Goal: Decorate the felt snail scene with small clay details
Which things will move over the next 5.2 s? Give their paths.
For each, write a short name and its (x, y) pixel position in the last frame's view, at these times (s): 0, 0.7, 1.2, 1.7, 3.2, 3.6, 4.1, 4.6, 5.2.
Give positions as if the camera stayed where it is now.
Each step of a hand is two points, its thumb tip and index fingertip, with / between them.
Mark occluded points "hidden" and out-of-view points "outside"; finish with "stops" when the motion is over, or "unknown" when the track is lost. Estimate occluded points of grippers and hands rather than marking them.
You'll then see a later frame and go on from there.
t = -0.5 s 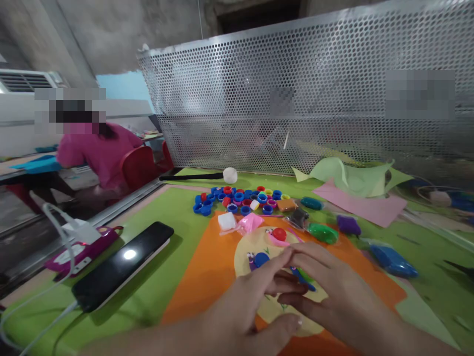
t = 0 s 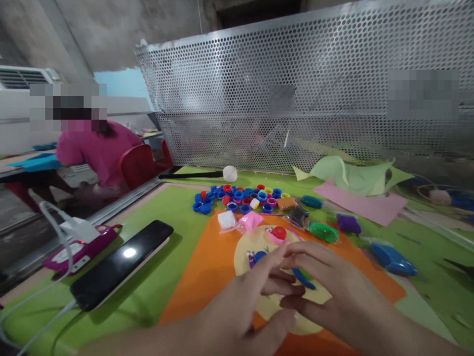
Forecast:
left hand: (290, 317)/(285, 246) (289, 314)/(287, 246) (294, 317)/(283, 252) (295, 315)/(287, 258) (245, 295)/(263, 251) (251, 295)/(264, 246) (249, 297)/(262, 254) unknown
right hand: (289, 289)/(281, 271) (291, 296)/(280, 270) (291, 306)/(278, 281) (287, 301)/(282, 275) (278, 301)/(277, 316) (276, 300)/(278, 317) (278, 300)/(278, 317) (286, 281)/(284, 290) (287, 278)/(285, 285)

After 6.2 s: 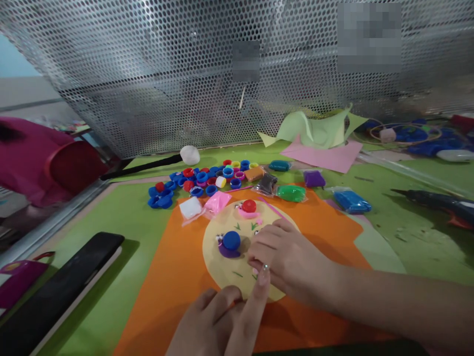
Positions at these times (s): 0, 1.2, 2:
left hand: (233, 310)/(268, 285) (242, 269)/(225, 223) (244, 270)/(221, 215)
right hand: (253, 259)/(255, 263) (250, 261)/(250, 273) (251, 269)/(254, 276)

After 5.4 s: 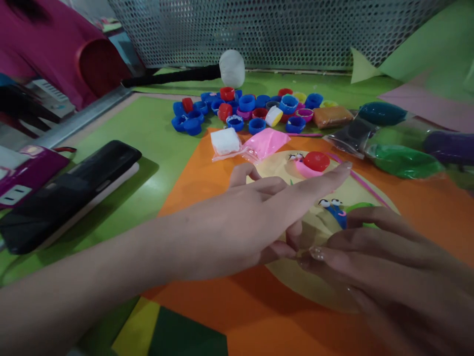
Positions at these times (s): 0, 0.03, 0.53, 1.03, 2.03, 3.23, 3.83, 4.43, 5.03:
tiny green clay leaf: (304, 254) (304, 254) hidden hidden hidden hidden hidden hidden (289, 244)

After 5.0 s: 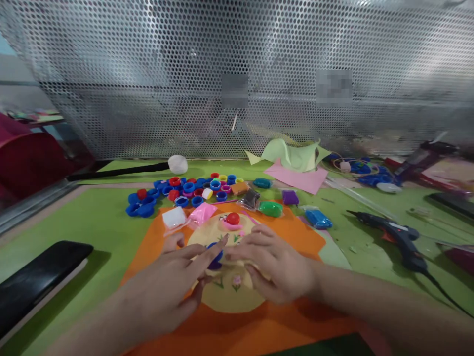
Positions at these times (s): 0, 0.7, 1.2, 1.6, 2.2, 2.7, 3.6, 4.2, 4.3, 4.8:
bag of green clay: (271, 209) (271, 209) (271, 209) (273, 213) (259, 264) (235, 262) (235, 273) (237, 275) (245, 262) (241, 273)
left hand: (195, 276)/(229, 240) (197, 281)/(238, 255) (180, 235)/(198, 209) (193, 243)/(207, 220) (214, 267)/(225, 263) (214, 251)/(206, 215) (221, 261)/(198, 212) (217, 262)/(198, 202) (203, 246)/(183, 193) (220, 262)/(214, 214)
right hand: (250, 267)/(228, 256) (281, 216)/(281, 207) (273, 215)/(274, 197) (275, 218)/(272, 206) (272, 269)/(258, 246) (254, 265)/(235, 253) (257, 277)/(241, 271) (256, 278)/(240, 278) (260, 266)/(246, 266) (260, 279)/(247, 278)

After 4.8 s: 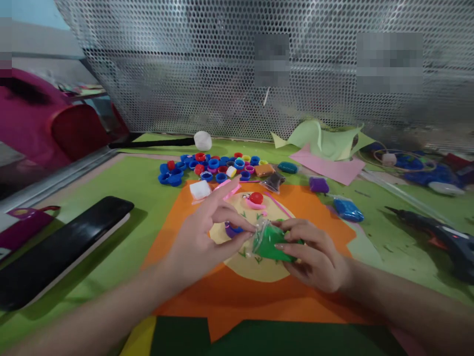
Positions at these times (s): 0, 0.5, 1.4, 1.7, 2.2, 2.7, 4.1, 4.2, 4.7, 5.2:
bag of green clay: (272, 243) (271, 245) (296, 204) (297, 194) (303, 193) (303, 207) (313, 208) stops
left hand: (249, 230)/(249, 184) (250, 233)/(236, 173) (239, 212)/(232, 177) (243, 229)/(251, 191) (249, 249)/(255, 201) (248, 232)/(250, 233) (255, 258)/(266, 266) (255, 260)/(269, 267) (262, 293)/(292, 269) (261, 286)/(292, 268)
right hand: (286, 254)/(278, 249) (288, 256)/(275, 254) (294, 209)/(301, 201) (296, 202)/(304, 189) (301, 197)/(307, 184) (310, 213)/(301, 197) (259, 250)/(281, 259) (262, 251)/(281, 260) (267, 262)/(266, 252) (263, 274)/(259, 240)

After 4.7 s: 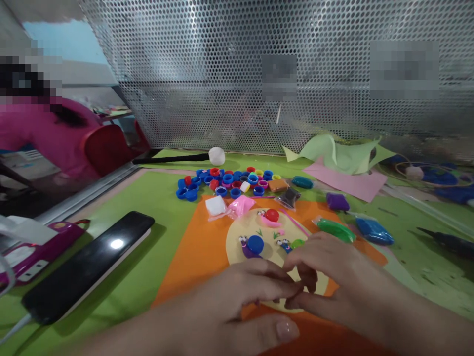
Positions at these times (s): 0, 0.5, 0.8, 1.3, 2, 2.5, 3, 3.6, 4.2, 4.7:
thin green clay strip: hidden hidden hidden hidden hidden (293, 277) (288, 266) hidden hidden (262, 278)
left hand: (295, 332)/(326, 305) (298, 326)/(327, 304) (304, 328)/(336, 305) (299, 309)/(331, 301) (287, 274)/(303, 273) (286, 273)/(302, 274) (283, 281)/(297, 274) (283, 279)/(294, 273) (227, 250)/(238, 245) (221, 269)/(232, 256)
right hand: (291, 290)/(291, 279) (290, 304)/(285, 266) (291, 302)/(287, 259) (294, 300)/(281, 257) (292, 267)/(287, 241) (290, 277)/(282, 251) (291, 260)/(278, 261) (294, 258)/(288, 268) (270, 261)/(263, 271) (269, 272)/(263, 277)

